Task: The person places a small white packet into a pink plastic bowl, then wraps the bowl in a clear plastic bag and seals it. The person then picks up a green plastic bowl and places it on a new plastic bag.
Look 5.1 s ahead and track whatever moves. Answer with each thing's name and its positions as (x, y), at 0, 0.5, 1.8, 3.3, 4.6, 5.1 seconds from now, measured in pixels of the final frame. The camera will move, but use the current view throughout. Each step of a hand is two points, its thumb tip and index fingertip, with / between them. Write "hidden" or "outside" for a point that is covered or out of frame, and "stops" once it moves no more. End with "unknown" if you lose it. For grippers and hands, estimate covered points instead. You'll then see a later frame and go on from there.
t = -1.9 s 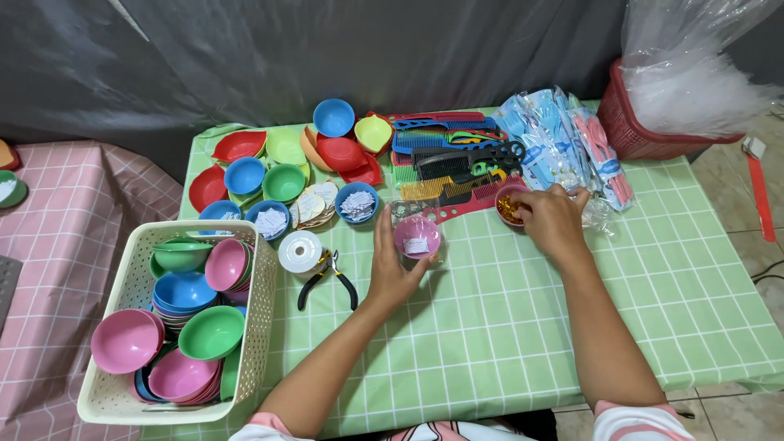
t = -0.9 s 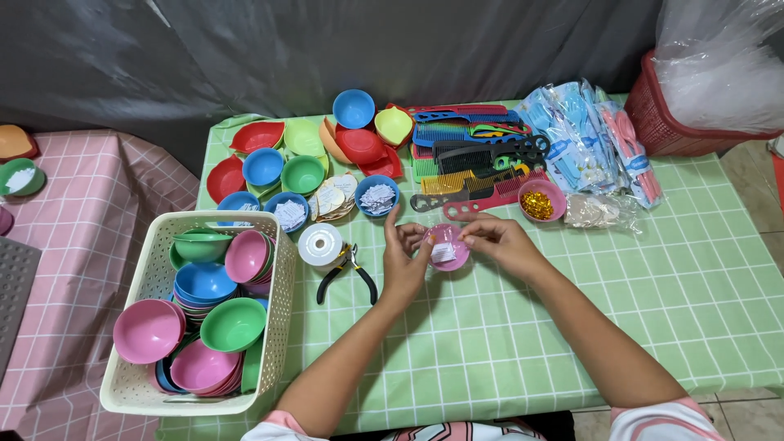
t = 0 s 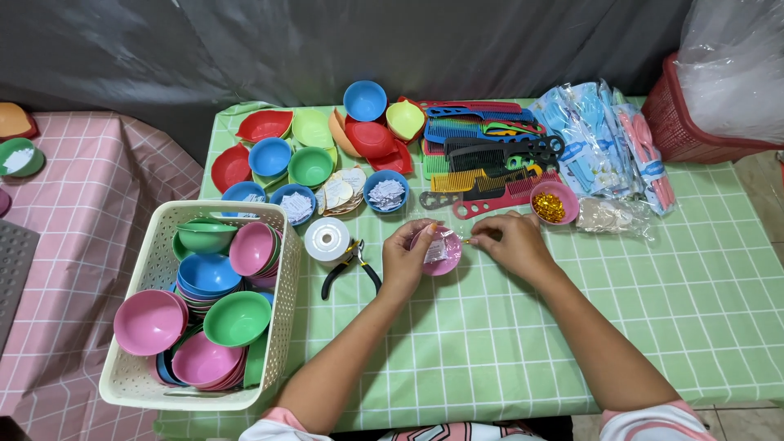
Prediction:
pink bowl with white packet in clear bag: (440, 250) (447, 257) (447, 271) stops
left hand: (433, 227)/(437, 222) (445, 236)/(446, 227) (450, 246)/(450, 243) (451, 239)/(452, 239) (447, 239)/(444, 232) (438, 232)/(441, 232)
right hand: (474, 241)/(471, 233) (464, 228)/(456, 231) (461, 239)/(444, 244) stops

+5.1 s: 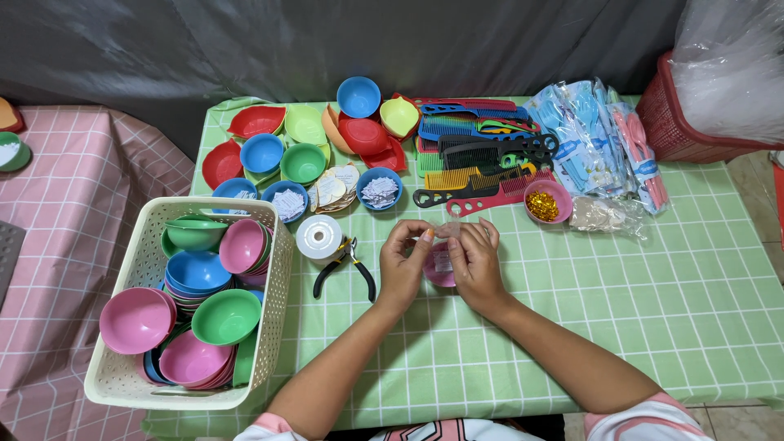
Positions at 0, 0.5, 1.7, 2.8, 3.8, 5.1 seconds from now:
left hand: (431, 230)/(433, 230) (441, 238)/(441, 235) (439, 239)/(441, 237) (446, 238)/(443, 240) (446, 248)/(446, 245) (438, 233)/(438, 238)
right hand: (452, 237)/(439, 238) (455, 235)/(443, 243) (454, 237)/(447, 248) (443, 252)/(447, 256) (453, 247)/(451, 252) (443, 252)/(439, 253)

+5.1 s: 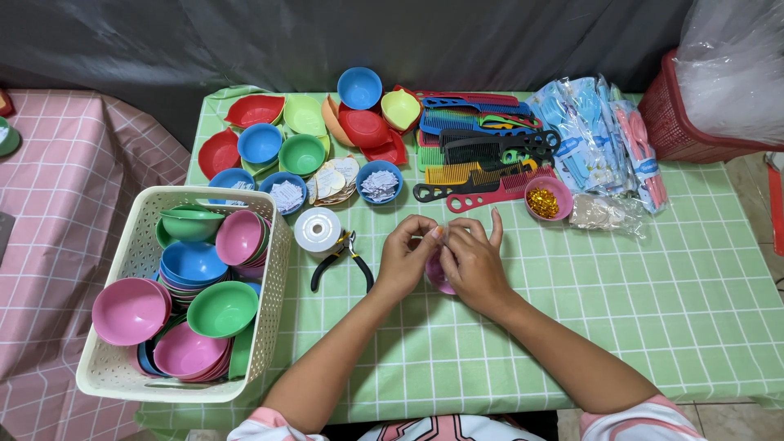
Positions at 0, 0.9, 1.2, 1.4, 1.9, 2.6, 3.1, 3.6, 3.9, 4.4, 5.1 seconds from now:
right hand: (443, 247)/(440, 248) (445, 237)/(436, 221) (444, 238)/(433, 220) (440, 242)/(424, 226) (448, 234)/(446, 231) (444, 242)/(444, 233) (442, 242)/(444, 236) (442, 239)/(443, 233) (445, 243)/(447, 243) (443, 241)/(448, 241) (445, 238)/(446, 234)

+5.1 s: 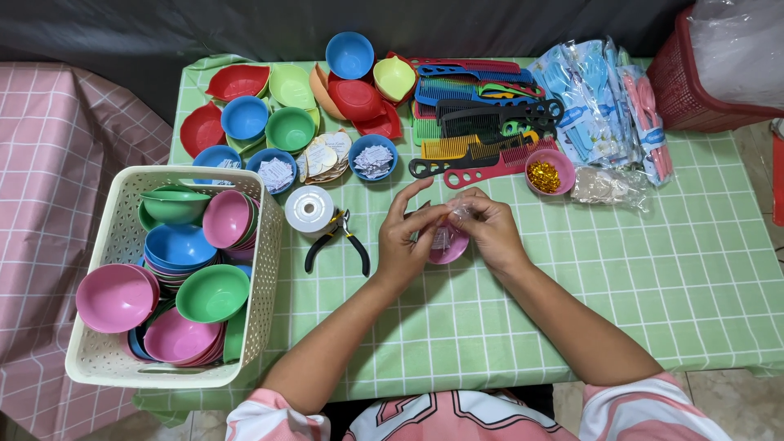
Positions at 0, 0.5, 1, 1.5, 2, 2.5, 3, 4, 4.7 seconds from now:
pink bowl with white packet in clear bag: (446, 241) (440, 257) (438, 261) (440, 264) (437, 266) (442, 255) (446, 248) (449, 243) (436, 245)
gold twist tie: hidden hidden (444, 233) (444, 229) (439, 219) (435, 220) (437, 216) stops
left hand: (439, 214)/(450, 203) (442, 213)/(439, 213) (448, 235)/(437, 192) (449, 227)/(435, 186) (437, 220)/(428, 195) (434, 214)/(430, 201) (437, 214)/(420, 192) (438, 216)/(438, 213) (437, 215)/(434, 210)
right hand: (442, 215)/(443, 211) (431, 236)/(433, 232) (429, 233)/(435, 236) (433, 238)/(436, 237) (425, 240)/(429, 239) (434, 227)/(437, 228) (440, 217)/(441, 218) (441, 213)/(449, 202) (440, 215)/(441, 209)

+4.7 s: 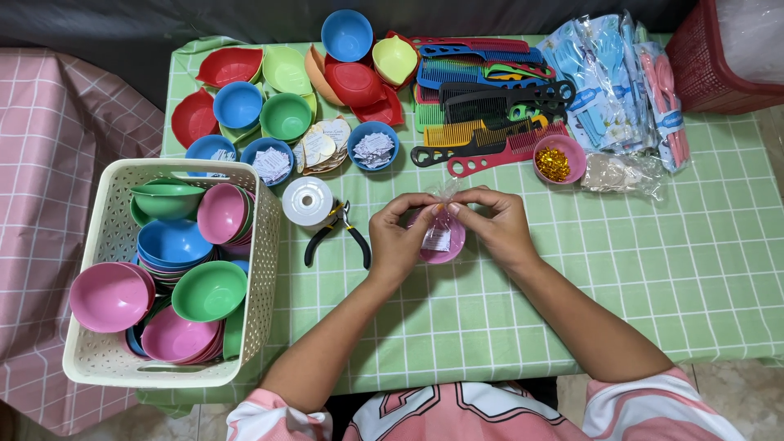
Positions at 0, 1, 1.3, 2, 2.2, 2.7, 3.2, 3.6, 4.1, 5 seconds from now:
pink bowl with white packet in clear bag: (440, 239) (434, 245) (425, 241) (422, 232) (427, 235) (431, 236) (435, 238) (435, 239) (435, 236) (433, 231)
gold twist tie: (445, 206) (448, 229) (450, 204) (453, 187) (439, 207) (440, 208) (445, 218) (438, 214) (433, 202) (435, 204)
left hand: (440, 207)/(438, 202) (451, 231)/(444, 202) (436, 210)/(430, 189) (427, 202)/(414, 189) (431, 205)/(418, 195) (432, 206)/(423, 200) (435, 208)/(426, 202) (438, 206)/(430, 205) (431, 203)/(435, 200) (428, 207)/(417, 177)
right hand: (443, 208)/(445, 201) (442, 230)/(457, 205) (447, 208)/(456, 198) (459, 194)/(455, 188) (442, 208)/(437, 200) (446, 207)/(437, 201) (439, 219)/(441, 206) (434, 216)/(439, 210) (431, 205)/(437, 205) (432, 204)/(436, 200)

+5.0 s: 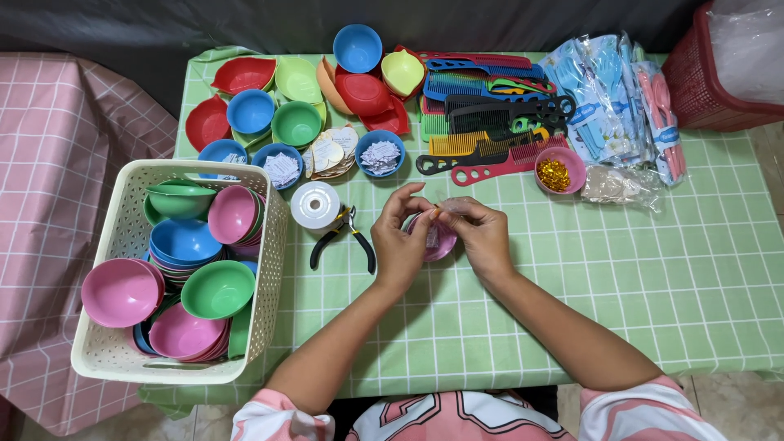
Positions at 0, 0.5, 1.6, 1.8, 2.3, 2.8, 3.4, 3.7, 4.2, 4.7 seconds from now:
pink bowl with white packet in clear bag: (436, 238) (438, 238) (449, 239) (447, 240) (447, 242) (447, 242) (451, 244) stops
left hand: (432, 214)/(422, 185) (438, 214)/(431, 194) (441, 211)/(450, 205) (445, 216)/(446, 209) (441, 214)/(444, 211) stops
right hand: (436, 211)/(439, 208) (443, 206)/(444, 205) (451, 201)/(452, 200) (451, 203)/(451, 204) (447, 206)/(449, 205) stops

